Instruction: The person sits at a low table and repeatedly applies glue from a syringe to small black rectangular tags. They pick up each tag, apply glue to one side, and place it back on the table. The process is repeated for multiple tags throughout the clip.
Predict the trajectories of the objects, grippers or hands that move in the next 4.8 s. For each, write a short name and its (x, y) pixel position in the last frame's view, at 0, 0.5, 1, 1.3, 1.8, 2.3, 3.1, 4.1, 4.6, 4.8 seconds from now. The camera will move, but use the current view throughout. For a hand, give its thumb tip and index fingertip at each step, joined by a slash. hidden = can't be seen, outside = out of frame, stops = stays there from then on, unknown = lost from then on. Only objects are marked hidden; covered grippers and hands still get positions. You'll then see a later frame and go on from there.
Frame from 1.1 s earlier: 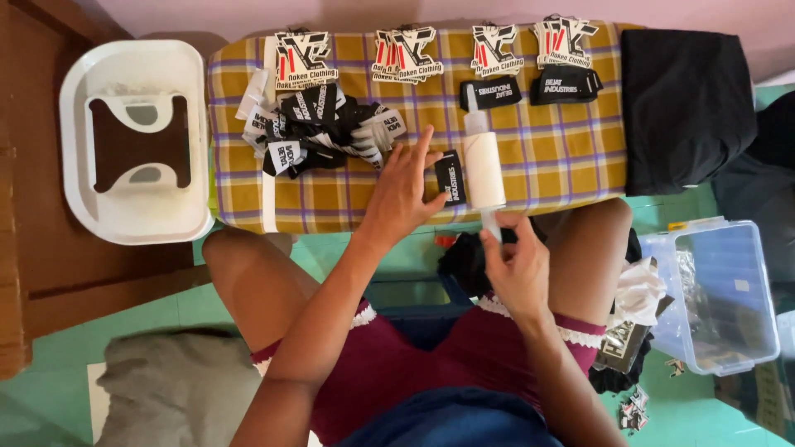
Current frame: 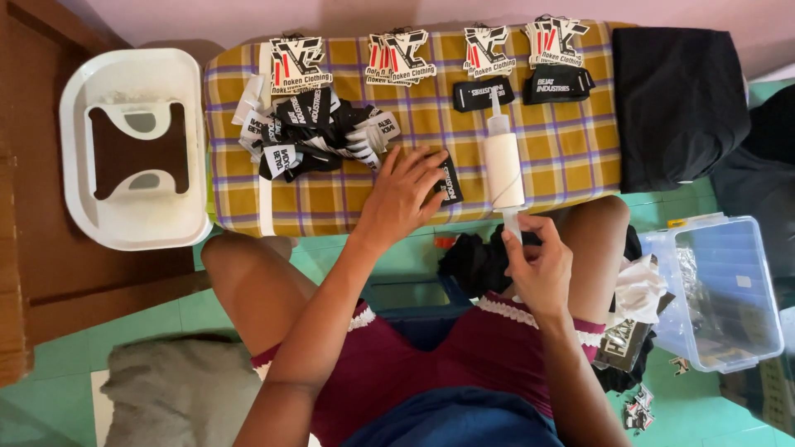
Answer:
syringe with white roll around its barrel: (504, 170) (489, 175) (522, 168) (497, 171) (471, 167) (474, 167) (565, 58) (636, 67) (641, 66) (660, 69)
black rectangular tag: (446, 181) (454, 181) (452, 172) (444, 174) (445, 175) (449, 178) (445, 179) (471, 146) (488, 136) (553, 108)
left hand: (447, 194)/(442, 182) (454, 195)/(447, 180) (455, 198)/(444, 188) (443, 188)/(443, 168) (444, 196)/(434, 185) (444, 197)/(435, 186) (449, 202)/(436, 187) (456, 150)/(459, 134) (489, 122)/(500, 126) (544, 103)/(556, 97)
right hand: (509, 233)/(519, 222) (493, 238)/(500, 223) (521, 235)/(530, 221) (504, 234)/(512, 221) (486, 227)/(494, 213) (485, 227)/(494, 212) (558, 131)/(571, 117) (606, 125)/(612, 117) (611, 124)/(615, 118) (626, 127)/(632, 123)

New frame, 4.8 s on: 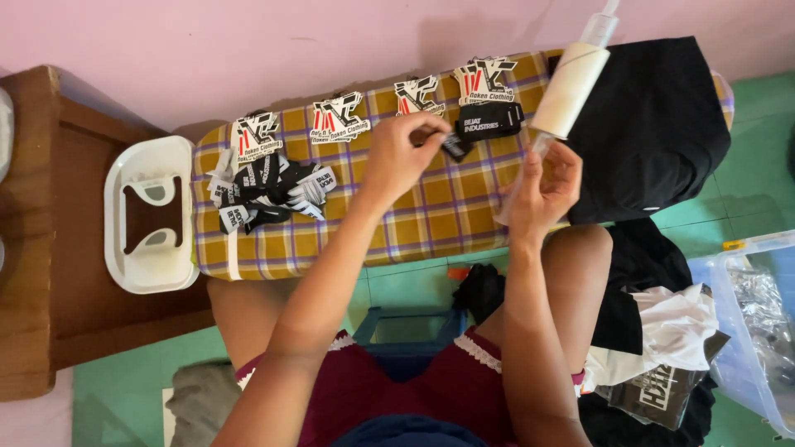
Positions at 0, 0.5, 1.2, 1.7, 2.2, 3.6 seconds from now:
syringe with white roll around its barrel: (569, 92) (596, 94) (542, 109) (541, 111) (534, 113) (500, 116)
black rectangular tag: (452, 145) (484, 120) hidden hidden hidden hidden
stack of black tags: (489, 120) (489, 120) (489, 120) (494, 126) (471, 148) (372, 205)
left hand: (444, 142)/(452, 136) (478, 122)/(473, 111) (477, 145)/(473, 130) (478, 148)/(473, 138) (458, 175)/(449, 164) (374, 214)/(364, 190)
right hand: (541, 154)/(553, 148) (564, 151)/(576, 146) (535, 173)/(543, 156) (530, 176)/(541, 162) (514, 161)/(529, 155) (388, 212)/(384, 175)

